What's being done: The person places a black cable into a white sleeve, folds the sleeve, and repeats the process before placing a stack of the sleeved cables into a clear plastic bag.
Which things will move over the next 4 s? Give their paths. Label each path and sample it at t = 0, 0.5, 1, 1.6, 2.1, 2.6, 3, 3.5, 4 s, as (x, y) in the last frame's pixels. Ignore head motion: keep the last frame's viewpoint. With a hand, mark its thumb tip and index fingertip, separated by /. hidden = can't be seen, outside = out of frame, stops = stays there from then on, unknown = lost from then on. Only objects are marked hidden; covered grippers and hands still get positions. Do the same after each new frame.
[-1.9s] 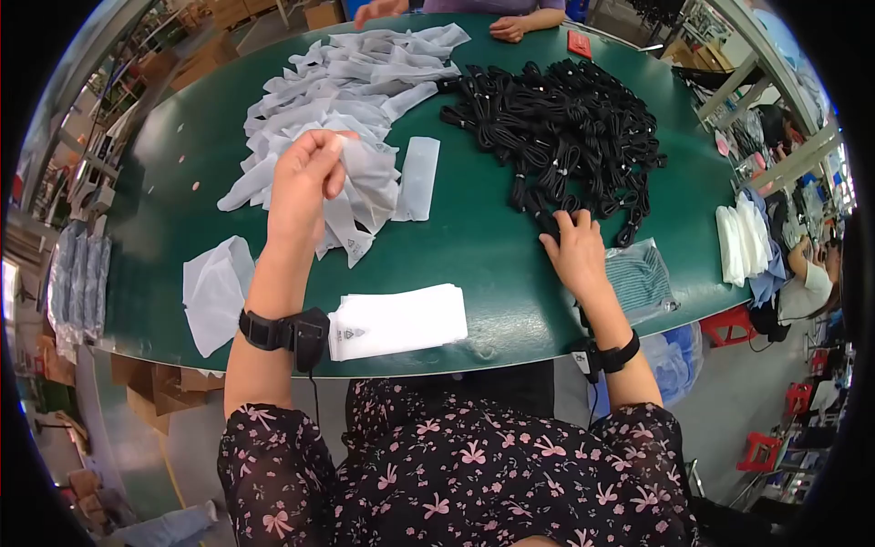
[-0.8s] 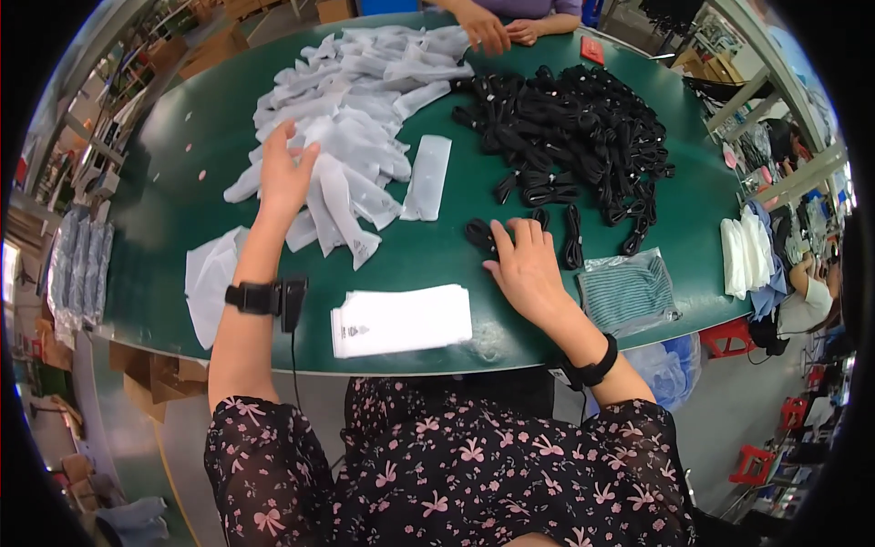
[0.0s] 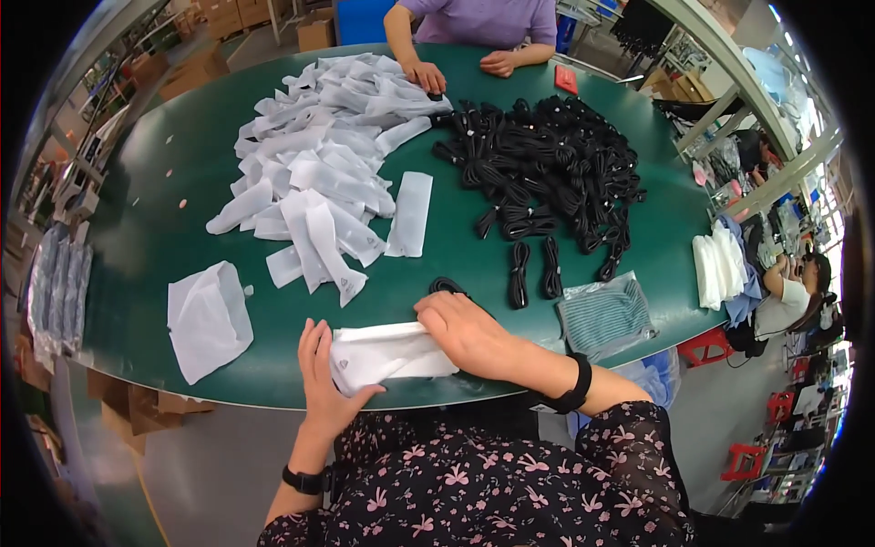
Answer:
bunch of flat white sleeves: (396, 350) (378, 340) (428, 126) (515, 85) (504, 76) (517, 71) stops
coiled black cable: (448, 289) (448, 289) (448, 289) (448, 289) (448, 289) (448, 289) (456, 295) (465, 302) (473, 308)
left hand: (383, 384)/(330, 326) (392, 391)/(335, 319) (391, 394)/(338, 321) (380, 399)/(339, 333) (371, 399)/(332, 338) (388, 399)/(344, 322) (400, 383)/(370, 308) (392, 371)/(379, 323) (437, 347)/(435, 335)
right hand: (433, 332)/(429, 319) (439, 326)/(428, 316) (483, 100)/(488, 89) (524, 112)/(534, 109) (509, 91)/(518, 88) (450, 145)/(450, 147) (430, 287)/(417, 274) (440, 317)/(436, 294) (476, 323)/(477, 302)

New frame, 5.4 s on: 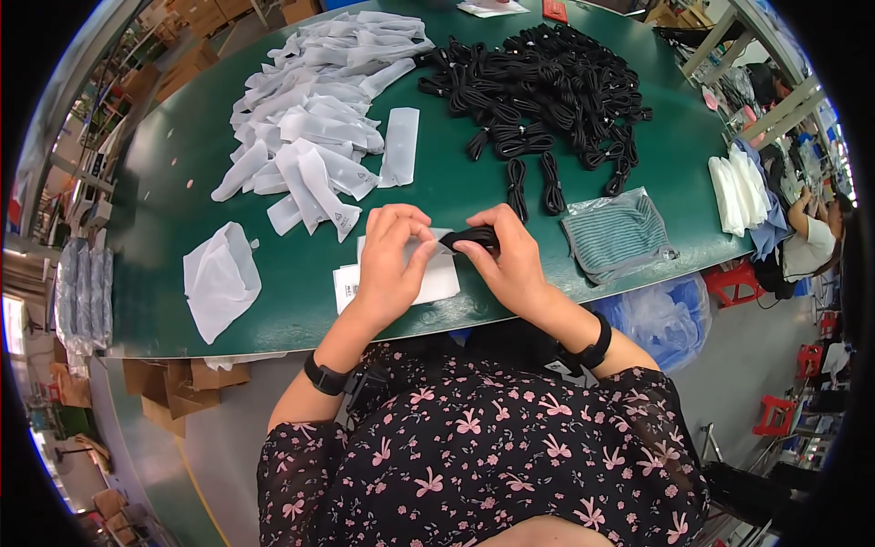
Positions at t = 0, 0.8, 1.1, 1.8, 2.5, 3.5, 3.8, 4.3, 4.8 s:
coiled black cable: (517, 187) (497, 205) (467, 253) (475, 279) hidden hidden hidden hidden hidden
coiled black cable: (551, 182) (551, 182) (551, 182) (551, 182) hidden (473, 262) (467, 281) (466, 253) hidden
white sleeve: (417, 249) (334, 166) (334, 166) (334, 166) hidden hidden hidden hidden hidden
white sleeve: hidden hidden (396, 279) (398, 268) (358, 172) (377, 164) stops
white sleeve: hidden hidden hidden hidden hidden (396, 280) (399, 262) (423, 265) (364, 126)
left hand: (428, 242)/(422, 239) (435, 275)/(430, 265) (429, 275)/(421, 271) (436, 277)/(434, 274) (318, 143)/(322, 139) (436, 275)/(430, 270) (439, 277)/(435, 272) (437, 242)/(430, 238) (410, 245)/(408, 231)
right hand: (460, 251)/(464, 227) (501, 222)/(505, 202) (481, 269)/(472, 239) (478, 284)/(463, 267) (513, 193)/(522, 167) (490, 277)/(479, 248) (484, 290)/(468, 268) (468, 264)/(461, 235) (524, 173)/(522, 153)

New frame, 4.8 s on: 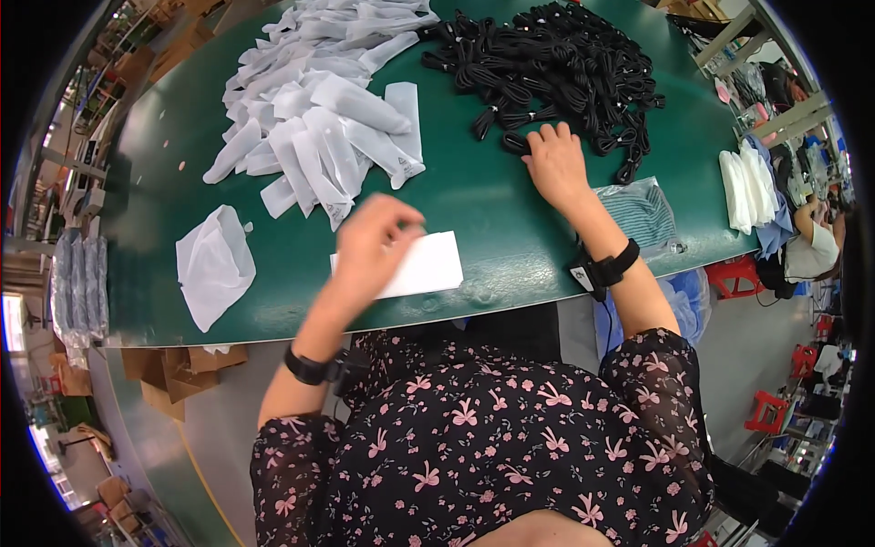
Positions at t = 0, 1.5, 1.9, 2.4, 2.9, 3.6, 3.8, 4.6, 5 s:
coiled black cable: (526, 118) (526, 118) (539, 131) (484, 245) (477, 260) hidden hidden hidden hidden
coiled black cable: (484, 122) (484, 122) (484, 122) (484, 122) (484, 122) (490, 123) (487, 185) (470, 266) (462, 279)
white sleeve: hidden (420, 213) (387, 104) stops
white sleeve: hidden hidden hidden (396, 268) (403, 251) (348, 139) stops
left hand: (412, 229)/(409, 215) (387, 182)/(395, 175) (428, 245)/(422, 231) (431, 261)/(428, 260) (446, 252)/(439, 248) (442, 260)/(439, 248) (446, 268)/(440, 263) (436, 260)/(431, 254) (429, 258)/(427, 253)
right hand: (531, 155)/(530, 134) (476, 202)/(477, 173) (523, 150)/(529, 133) (489, 260)/(492, 233) (470, 262)/(467, 241) (484, 152)/(495, 134) (489, 200)/(500, 181) (494, 274)/(478, 255) (484, 288)/(469, 270)

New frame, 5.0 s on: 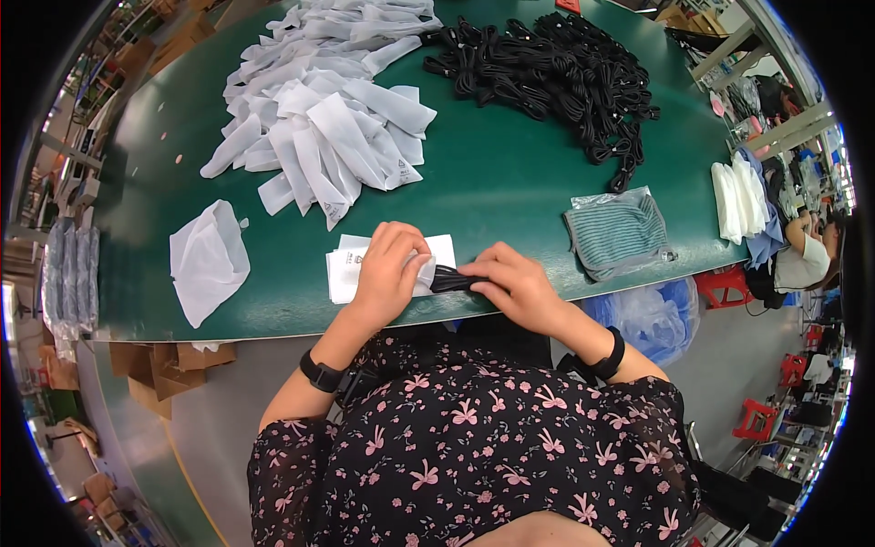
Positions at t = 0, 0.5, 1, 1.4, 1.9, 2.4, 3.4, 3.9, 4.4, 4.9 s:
coiled black cable: (458, 279) (466, 267) (476, 237) hidden hidden hidden hidden hidden hidden hidden
coiled black cable: (623, 172) (623, 172) (623, 172) (618, 142) (561, 146) (470, 255) hidden hidden hidden hidden
white sleeve: (396, 263) (395, 263) (413, 250) (423, 179) (423, 179) (423, 179) hidden hidden hidden hidden
white sleeve: hidden hidden hidden hidden (389, 264) (398, 267) (410, 167) hidden hidden hidden
pile of white-sleeved cables: (321, 98) (321, 98) (321, 98) (321, 98) (321, 98) (321, 98) (321, 98) (331, 75) (327, 69) (325, 71)
left hand: (425, 259)/(423, 254) (420, 261)/(418, 258) (432, 237)/(425, 232) (321, 117)/(330, 111) (436, 271)/(434, 261) (423, 258)/(419, 255) (368, 132)/(373, 138) (356, 188)/(337, 134) (377, 184)/(376, 129) (377, 177)/(374, 126)
right hand: (478, 290)/(464, 271) (473, 266)/(464, 256) (462, 249)/(462, 221) (589, 154)/(612, 142) (558, 164)/(572, 139) (479, 263)/(474, 235) (462, 153)/(463, 127) (403, 121)/(405, 105) (366, 122)/(370, 91) (489, 89)/(507, 58)

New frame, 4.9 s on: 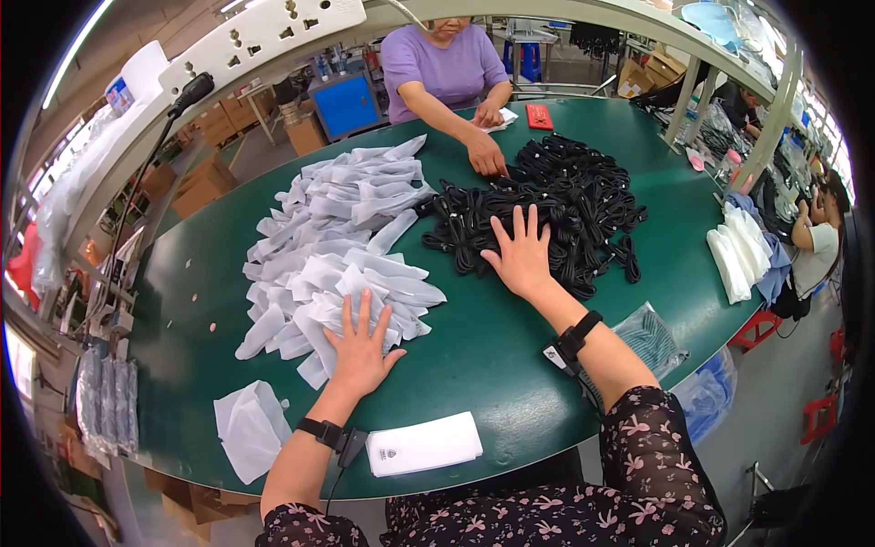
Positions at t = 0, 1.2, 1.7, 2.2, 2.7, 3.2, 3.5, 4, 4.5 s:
stack of flat white sleeves: (424, 444) (421, 439) (434, 435) (470, 398) (481, 384) stops
crumpled white bag: (252, 429) (252, 429) (252, 429) (254, 427) (430, 399) (743, 237) (757, 215) (695, 247) (715, 255)
left hand: (399, 356)/(388, 310) (405, 462)/(380, 412) (434, 457)/(416, 420) (288, 428)/(257, 415) (407, 436)/(416, 425) (424, 451)/(428, 424) (415, 460)/(415, 437) (430, 460)/(424, 434) (371, 438)/(365, 424)
right hand: (484, 252)/(495, 217) (461, 412)/(456, 379) (462, 433)/(460, 414) (507, 400)/(510, 384) (454, 418)/(446, 395) (740, 260)/(747, 242) (751, 237)/(754, 218) (693, 264)/(695, 251) (550, 303)/(527, 280)

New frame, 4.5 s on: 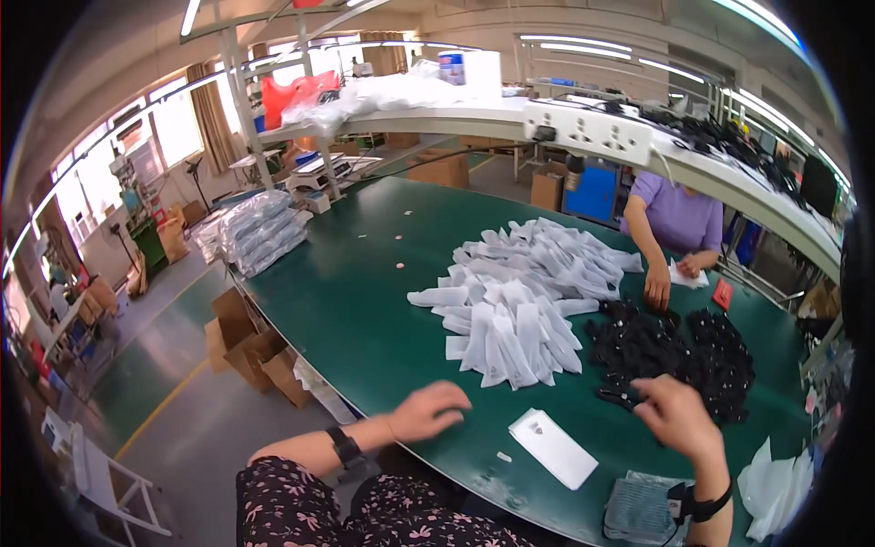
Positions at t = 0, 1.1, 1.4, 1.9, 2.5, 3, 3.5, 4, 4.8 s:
clear plastic bag: hidden (340, 107) (325, 101) (398, 268) (475, 367) (503, 421) (517, 433) (531, 446) (549, 403)
left hand: (458, 412)/(465, 400) (323, 89)/(320, 93) (301, 86)/(297, 89) (395, 342)/(394, 341) (410, 401)/(407, 403) (493, 465)/(512, 438) (529, 427)/(530, 429) (540, 442)/(542, 434) (474, 385)/(477, 375)
right hand: (644, 413)/(642, 387) (535, 387)/(533, 378) (536, 380)/(532, 369) (470, 316)/(446, 323) (565, 348)/(552, 346) (529, 455)/(529, 457) (539, 426)/(541, 416) (538, 441)/(543, 438) (583, 373)/(579, 387)

